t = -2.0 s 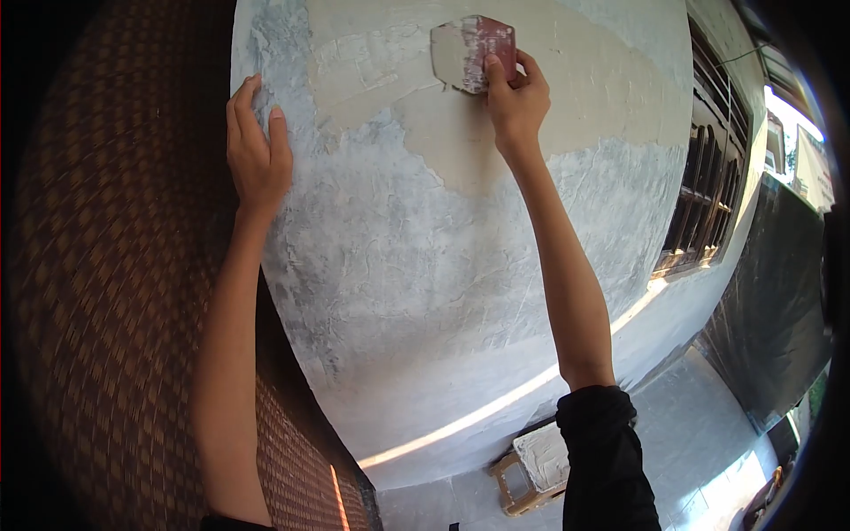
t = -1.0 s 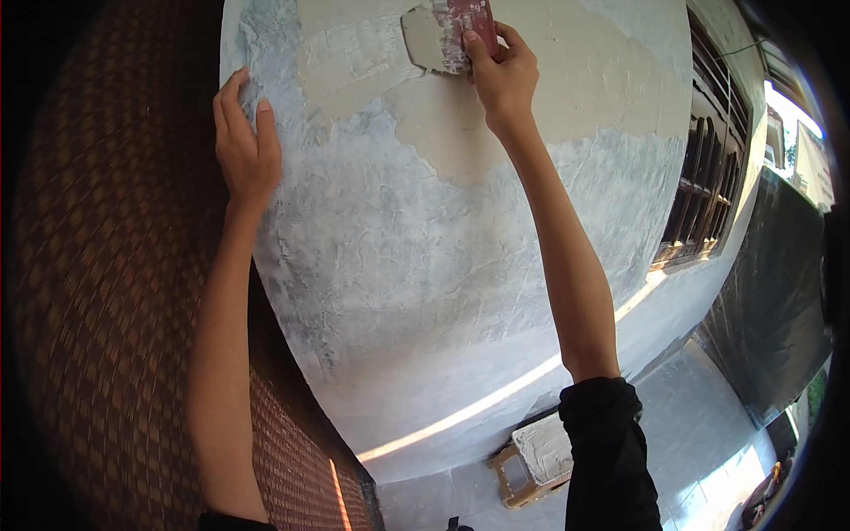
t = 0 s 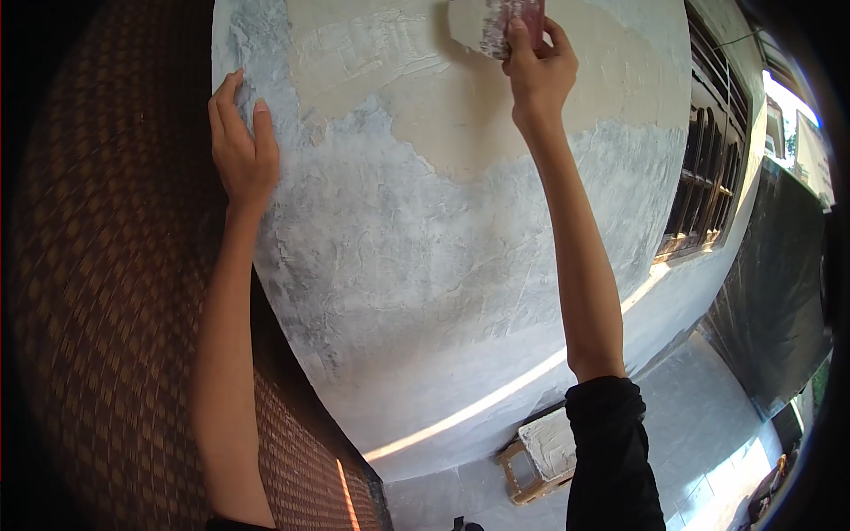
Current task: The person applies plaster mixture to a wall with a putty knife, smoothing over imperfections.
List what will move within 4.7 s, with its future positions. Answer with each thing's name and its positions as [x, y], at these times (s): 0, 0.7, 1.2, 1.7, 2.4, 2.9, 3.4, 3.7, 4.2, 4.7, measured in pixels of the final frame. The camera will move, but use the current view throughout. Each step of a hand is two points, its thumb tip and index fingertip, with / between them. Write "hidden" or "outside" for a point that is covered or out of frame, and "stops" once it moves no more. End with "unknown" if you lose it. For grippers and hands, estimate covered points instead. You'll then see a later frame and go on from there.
dark red putty knife: [497, 24] [465, 30] [449, 17] [529, 44] [445, 60] [397, 35] [432, 19] [512, 50] [577, 66] [537, 40]
right hand: [506, 27]/[518, 24] [483, 37]/[495, 35] [467, 22]/[482, 19] [531, 49]/[540, 48] [473, 65]/[484, 59] [418, 38]/[431, 28] [427, 24]/[442, 20] [511, 52]/[520, 51] [575, 66]/[584, 68] [557, 51]/[562, 52]

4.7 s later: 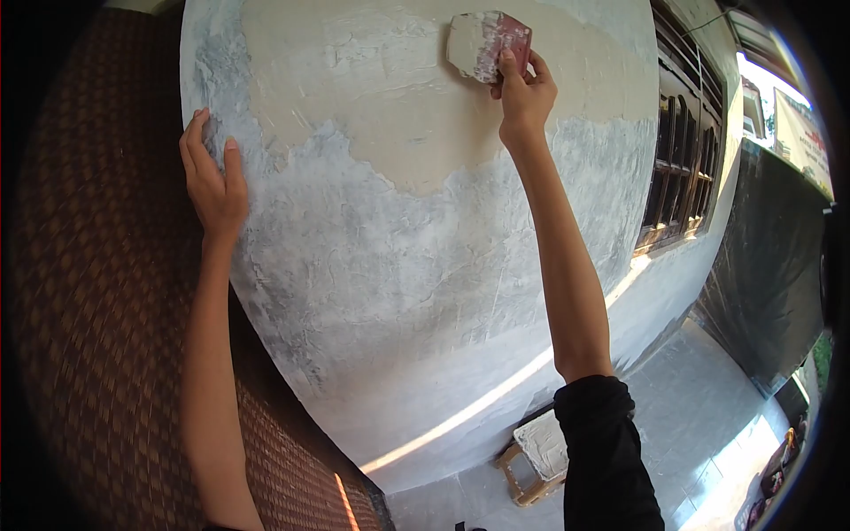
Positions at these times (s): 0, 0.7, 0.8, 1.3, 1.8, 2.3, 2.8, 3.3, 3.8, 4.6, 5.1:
dark red putty knife: [489, 46] [499, 62] [530, 67] [511, 77] [489, 54] [500, 53] [442, 35] [370, 66] [405, 70] [614, 297] [641, 385]
right hand: [508, 55]/[515, 55] [504, 62]/[514, 64] [525, 67]/[534, 70] [506, 81]/[516, 80] [485, 53]/[499, 54] [494, 51]/[512, 54] [444, 39]/[462, 38] [390, 68]/[408, 60] [428, 69]/[442, 65] [627, 310]/[633, 294] [650, 388]/[652, 385]

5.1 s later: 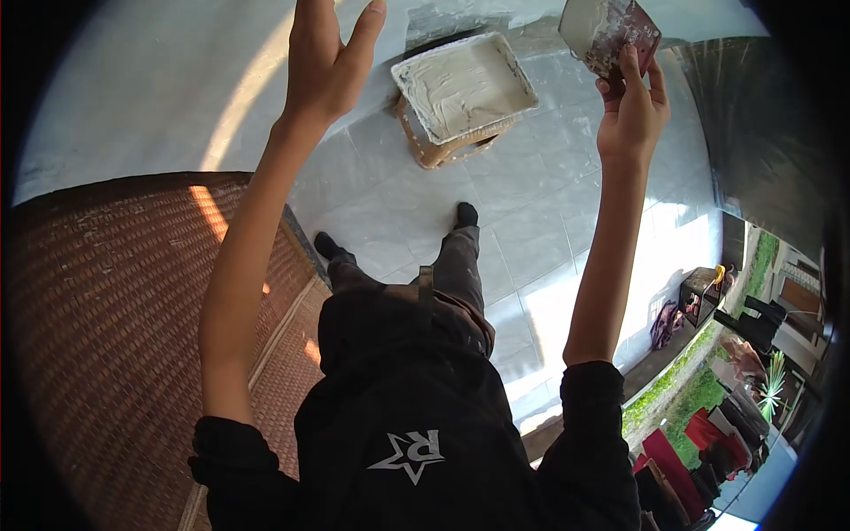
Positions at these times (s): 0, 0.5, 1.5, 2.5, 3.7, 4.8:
dark red putty knife: [610, 35] [538, 86] [484, 102] [483, 105] outside hidden
left hand: [375, 5]/outside [466, 110]/[443, 91] [465, 137]/[416, 127] [466, 135]/[417, 128] outside unknown
right hand: [629, 50]/[632, 49] [545, 88]/[550, 81] [493, 97]/[488, 93] [482, 99]/[473, 95] outside unknown

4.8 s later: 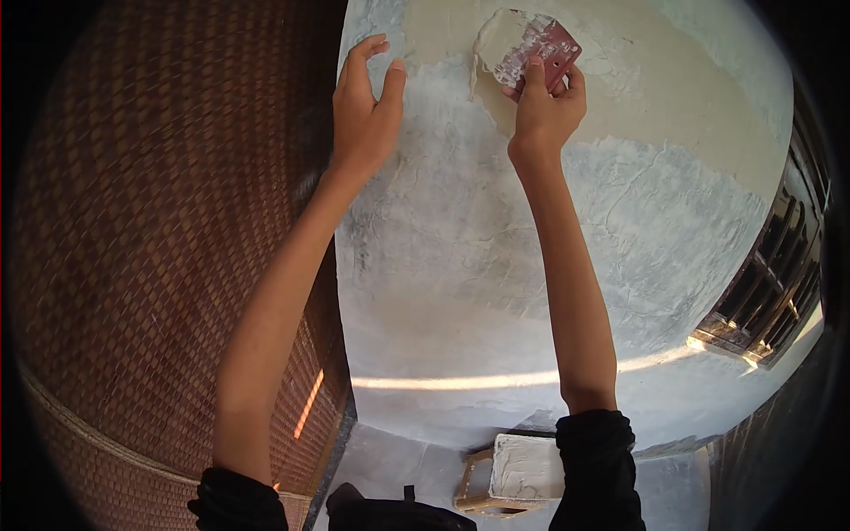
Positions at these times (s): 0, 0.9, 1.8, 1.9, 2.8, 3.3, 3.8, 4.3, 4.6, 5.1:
dark red putty knife: [529, 53] [415, 60] [410, 117] [410, 127] [446, 60] [451, 48] [493, 54] [436, 70] [448, 45] [500, 46]
left hand: [401, 66]/[385, 41] [374, 67]/[372, 42] [356, 66]/[363, 46] [358, 65]/[365, 44] [369, 54]/[372, 30] stops
right hand: [532, 55]/[550, 55] [441, 80]/[421, 57] [424, 137]/[401, 118] [424, 149]/[401, 129] [455, 62]/[476, 51] [464, 51]/[487, 45] [488, 56]/[510, 52] [458, 72]/[477, 63] [464, 51]/[485, 43] [496, 48]/[519, 45]

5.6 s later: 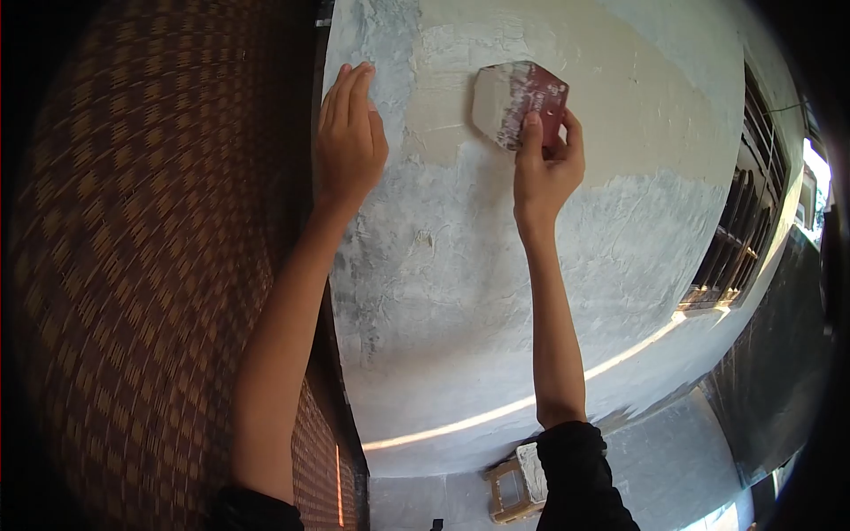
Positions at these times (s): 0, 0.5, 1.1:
dark red putty knife: [521, 105] [464, 128] [461, 126]
right hand: [525, 120]/[542, 112] [487, 138]/[505, 125] [498, 133]/[513, 122]

